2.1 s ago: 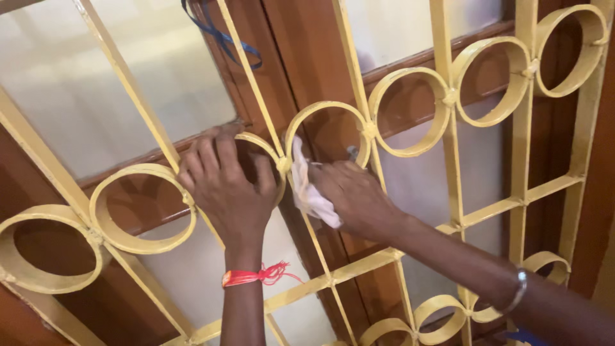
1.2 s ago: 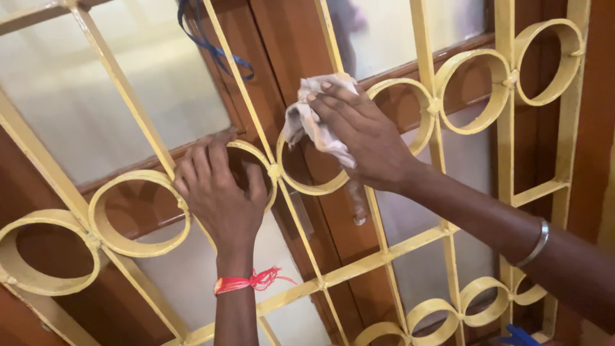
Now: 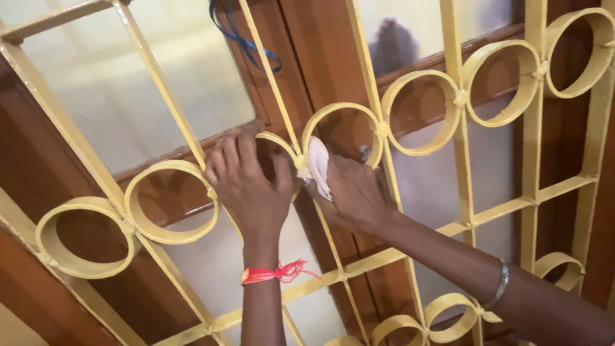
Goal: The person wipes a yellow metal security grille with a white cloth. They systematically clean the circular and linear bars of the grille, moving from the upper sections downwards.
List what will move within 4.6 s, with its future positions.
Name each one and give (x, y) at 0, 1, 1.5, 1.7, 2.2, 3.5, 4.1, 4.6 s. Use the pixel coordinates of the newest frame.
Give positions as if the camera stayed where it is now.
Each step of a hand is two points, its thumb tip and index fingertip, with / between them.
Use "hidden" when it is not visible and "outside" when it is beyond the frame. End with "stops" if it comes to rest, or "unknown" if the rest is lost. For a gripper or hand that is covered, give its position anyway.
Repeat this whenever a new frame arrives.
white cleaning cloth: (318, 168) (323, 179) (321, 171) (323, 172) (320, 176) (321, 174) (333, 178) (318, 163)
left hand: (276, 151)/(257, 125) (269, 152)/(249, 126) (266, 154)/(248, 128) (268, 155)/(249, 128) (268, 151)/(249, 128) (269, 160)/(251, 131) (270, 157)/(252, 130) (266, 161)/(247, 130)
right hand: (306, 183)/(316, 158) (332, 208)/(319, 172) (315, 184)/(319, 155) (320, 191)/(319, 152) (329, 198)/(332, 184) (325, 198)/(322, 170) (354, 211)/(331, 182) (326, 126)/(321, 118)

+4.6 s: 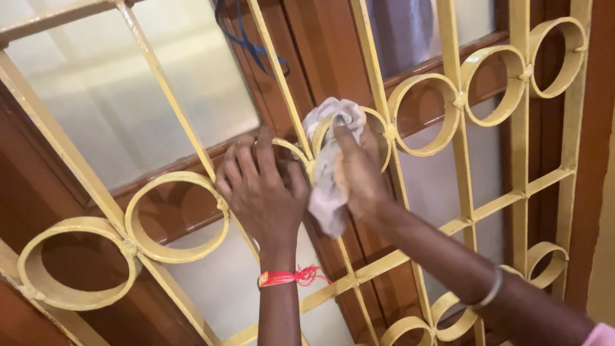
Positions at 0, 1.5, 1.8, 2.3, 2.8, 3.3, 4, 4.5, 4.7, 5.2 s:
white cleaning cloth: (330, 163) (378, 170) (321, 178) (346, 183) (377, 38) (394, 171) (422, 141) (405, 120) (408, 134) (439, 155)
left hand: (283, 162)/(265, 131) (283, 152)/(264, 130) (283, 156)/(264, 126) (282, 154)/(260, 126) (285, 160)/(263, 128) (290, 158)/(264, 133) (358, 134)/(345, 106) (355, 133)/(341, 105) (355, 135)/(341, 106) (350, 134)/(332, 102)
right hand: (339, 126)/(331, 119) (382, 191)/(361, 165) (314, 149)/(307, 137) (372, 199)/(344, 173) (390, 57)/(396, 16) (418, 184)/(405, 170) (445, 168)/(428, 132) (398, 118)/(391, 108) (393, 146)/(394, 131) (470, 132)/(439, 141)

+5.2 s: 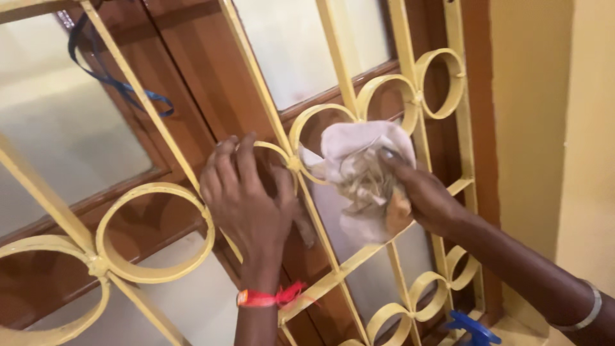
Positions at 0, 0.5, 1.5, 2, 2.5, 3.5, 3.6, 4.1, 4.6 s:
white cleaning cloth: (365, 175) (364, 201) (406, 220) (399, 227) (389, 220) (393, 253) (395, 251) (389, 254) (401, 212)
left hand: (273, 166)/(249, 136) (345, 220)/(346, 206) (386, 219)/(373, 194) (384, 208)/(378, 176) (339, 214)/(331, 183) (346, 197)/(336, 185) (351, 199)/(341, 190) (360, 192)/(355, 183) (373, 191)/(363, 181)
right hand: (388, 152)/(365, 162) (388, 167)/(367, 179) (406, 215)/(376, 183) (410, 234)/(368, 187) (415, 193)/(387, 180) (434, 247)/(417, 229) (434, 246)/(423, 227) (397, 274)/(398, 247) (400, 229)/(396, 201)

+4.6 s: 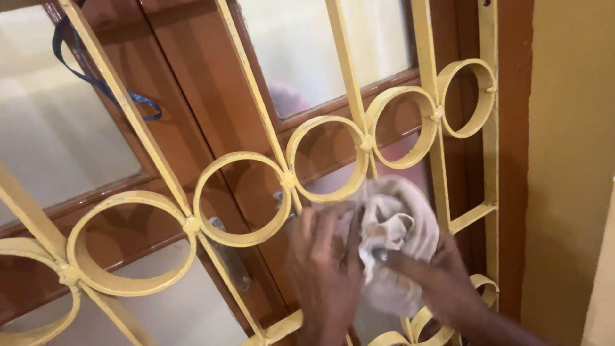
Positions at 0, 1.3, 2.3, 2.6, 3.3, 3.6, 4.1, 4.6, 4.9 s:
white cleaning cloth: (392, 240) (365, 174) (327, 187) (378, 131) (382, 195) (409, 101) (391, 99) (409, 156) (387, 168)
left hand: (360, 217)/(350, 204) (263, 164)/(237, 141) (251, 164)/(231, 137) (251, 162)/(231, 137) (247, 170)/(233, 150) (283, 169)/(258, 135) (367, 153)/(337, 117) (353, 150)/(336, 116) (340, 139)/(334, 111)
right hand: (392, 257)/(392, 225) (372, 187)/(341, 170) (347, 193)/(328, 178) (380, 146)/(374, 129) (390, 213)/(382, 201) (413, 128)/(416, 121) (397, 108)/(397, 94) (436, 173)/(399, 156) (375, 152)/(365, 155)

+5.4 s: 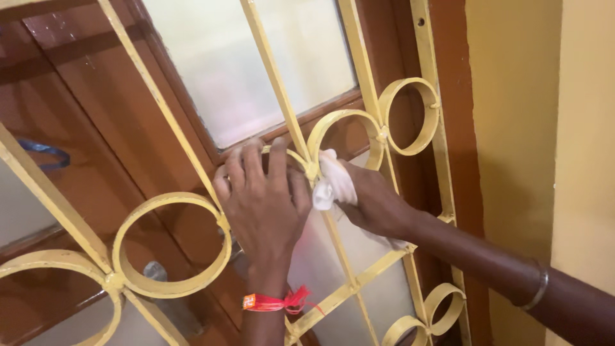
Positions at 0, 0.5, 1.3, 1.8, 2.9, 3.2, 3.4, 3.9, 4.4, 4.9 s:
white cleaning cloth: (332, 181) (353, 184) (368, 140) (397, 177) (404, 107) (394, 135) (393, 151) (378, 139) (422, 115) (396, 119)
left hand: (288, 167)/(278, 140) (292, 169)/(279, 143) (342, 148)/(323, 109) (334, 140)/(316, 109) (334, 144)/(316, 111) (330, 143)/(311, 110) (326, 142)/(308, 110) (326, 143)/(307, 110) (326, 143)/(310, 109) (327, 140)/(308, 103)
right hand: (338, 200)/(329, 175) (374, 195)/(359, 178) (385, 156)/(377, 126) (424, 180)/(407, 163) (435, 122)/(420, 103) (423, 164)/(392, 146) (387, 155)/(373, 134) (378, 163)/(370, 143) (451, 120)/(435, 89) (422, 138)/(403, 98)

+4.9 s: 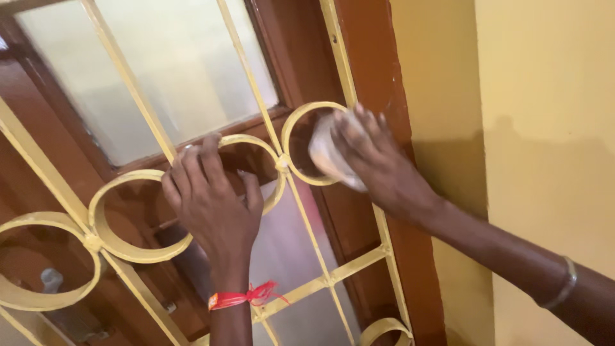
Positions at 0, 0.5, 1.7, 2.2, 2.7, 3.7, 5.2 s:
white cleaning cloth: (332, 150) (372, 114) (290, 174) (369, 165) (344, 104) outside (219, 11)
left hand: (243, 172)/(213, 136) (242, 172)/(211, 137) (241, 180)/(213, 144) (246, 179)/(218, 142) (242, 176)/(211, 138) (125, 136)/(79, 101) (116, 164)/(82, 138)
right hand: (365, 171)/(335, 130) (382, 145)/(381, 86) (311, 189)/(285, 168) (377, 176)/(356, 163) (349, 129)/(333, 95) outside (250, 42)/(221, 9)

